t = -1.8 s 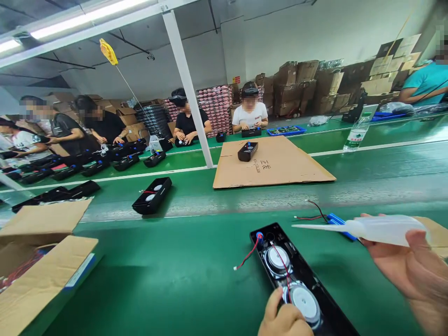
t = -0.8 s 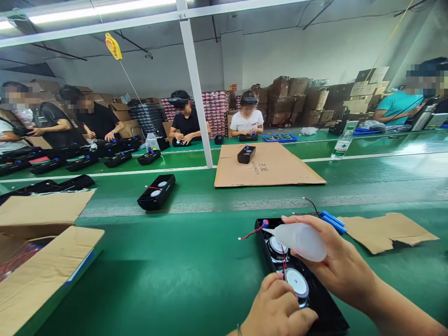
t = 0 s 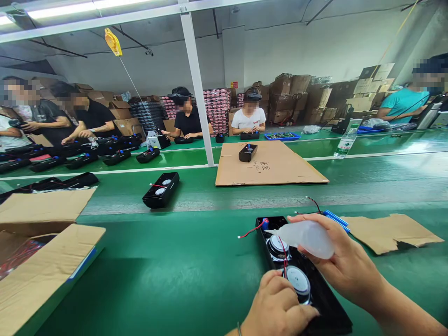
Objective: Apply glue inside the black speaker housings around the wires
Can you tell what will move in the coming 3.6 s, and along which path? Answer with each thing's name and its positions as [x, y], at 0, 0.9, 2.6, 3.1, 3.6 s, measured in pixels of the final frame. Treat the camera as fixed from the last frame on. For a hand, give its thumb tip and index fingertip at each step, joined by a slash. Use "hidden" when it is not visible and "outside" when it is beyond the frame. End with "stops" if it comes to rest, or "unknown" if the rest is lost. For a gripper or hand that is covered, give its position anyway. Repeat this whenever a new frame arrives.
translucent glue squeeze bottle: [308, 238] [311, 231] hidden hidden [413, 220]
black speaker housing: [298, 274] [296, 273] [273, 150] stops
black speaker housing: [162, 189] [162, 189] [178, 185] [218, 204] [282, 247]
left hand: outside/[316, 309] [315, 322]/[316, 308] [184, 204]/[173, 197] [240, 231]/[224, 223] [292, 282]/[287, 284]

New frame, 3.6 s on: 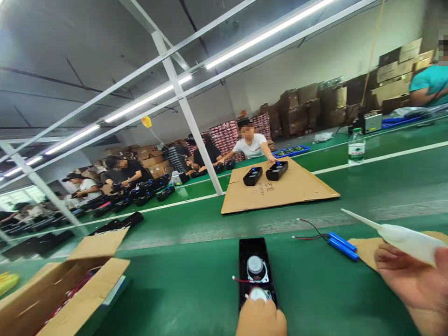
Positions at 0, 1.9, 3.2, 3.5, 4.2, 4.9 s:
translucent glue squeeze bottle: [410, 243] [345, 248] hidden hidden [234, 257] [233, 260]
black speaker housing: [256, 277] [260, 296] [260, 294] [264, 296] stops
blue battery with red wire: [342, 249] [242, 252] [242, 248] stops
left hand: [281, 320]/[273, 322] [239, 244]/[243, 242] [227, 261]/[236, 259] [239, 274]/[240, 262] stops
right hand: [440, 242]/[410, 233] [356, 243]/[348, 241] unknown

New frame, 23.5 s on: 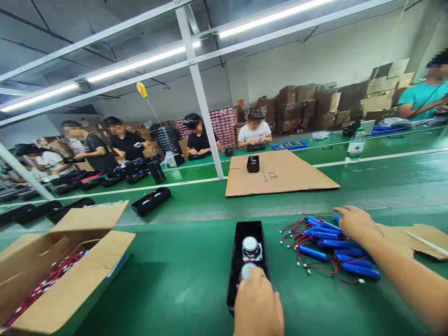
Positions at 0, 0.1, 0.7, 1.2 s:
black speaker housing: [249, 264] [253, 268] [263, 277] [262, 274]
blue battery with red wire: [337, 219] [338, 221] [275, 212] [247, 227]
left hand: [269, 297]/[268, 287] [281, 308]/[278, 295] [248, 249]/[243, 232] [250, 251]/[245, 232]
right hand: [332, 208]/[332, 212] [330, 208]/[337, 215] [276, 211]/[278, 204] [251, 225]/[246, 222]

